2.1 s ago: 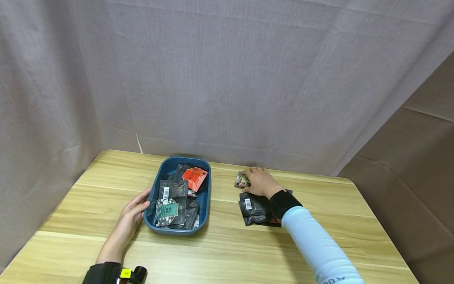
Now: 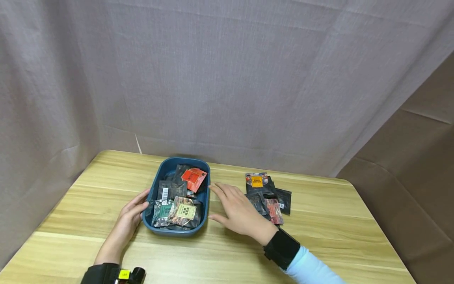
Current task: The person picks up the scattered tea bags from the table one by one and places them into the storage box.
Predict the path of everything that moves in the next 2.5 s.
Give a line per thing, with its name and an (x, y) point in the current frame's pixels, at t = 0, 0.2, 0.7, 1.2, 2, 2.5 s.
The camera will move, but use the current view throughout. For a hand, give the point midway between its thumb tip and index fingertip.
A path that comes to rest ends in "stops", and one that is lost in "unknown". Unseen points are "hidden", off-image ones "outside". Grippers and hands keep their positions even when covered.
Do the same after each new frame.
black barcode tea bag: (257, 202) (255, 203) (250, 205) (250, 204) (186, 203) (171, 214)
right hand: (217, 200) (234, 201) (258, 205) (256, 204) (196, 204) (178, 212)

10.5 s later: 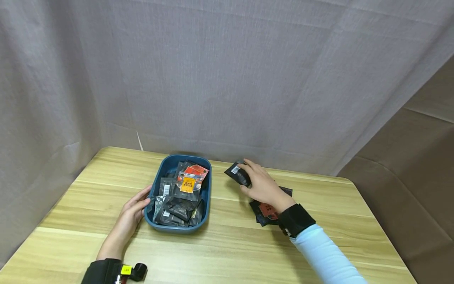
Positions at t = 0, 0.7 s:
black barcode tea bag: (240, 174) (172, 201)
right hand: (246, 175) (182, 205)

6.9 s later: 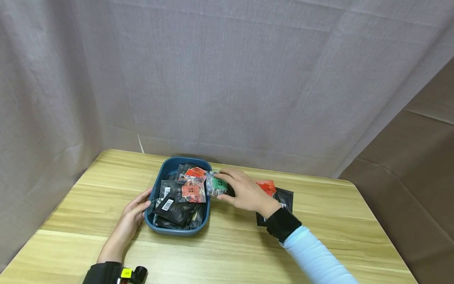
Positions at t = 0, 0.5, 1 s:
green-label tea bag: (220, 185) (182, 205) (183, 208)
right hand: (224, 186) (189, 208) (195, 207)

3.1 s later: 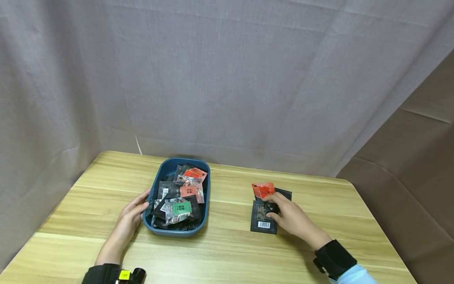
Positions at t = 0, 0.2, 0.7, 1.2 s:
pink-label tea bag with black back: (265, 217) (255, 211) (206, 194) (174, 205)
right hand: (271, 207) (264, 203) (220, 194) (190, 206)

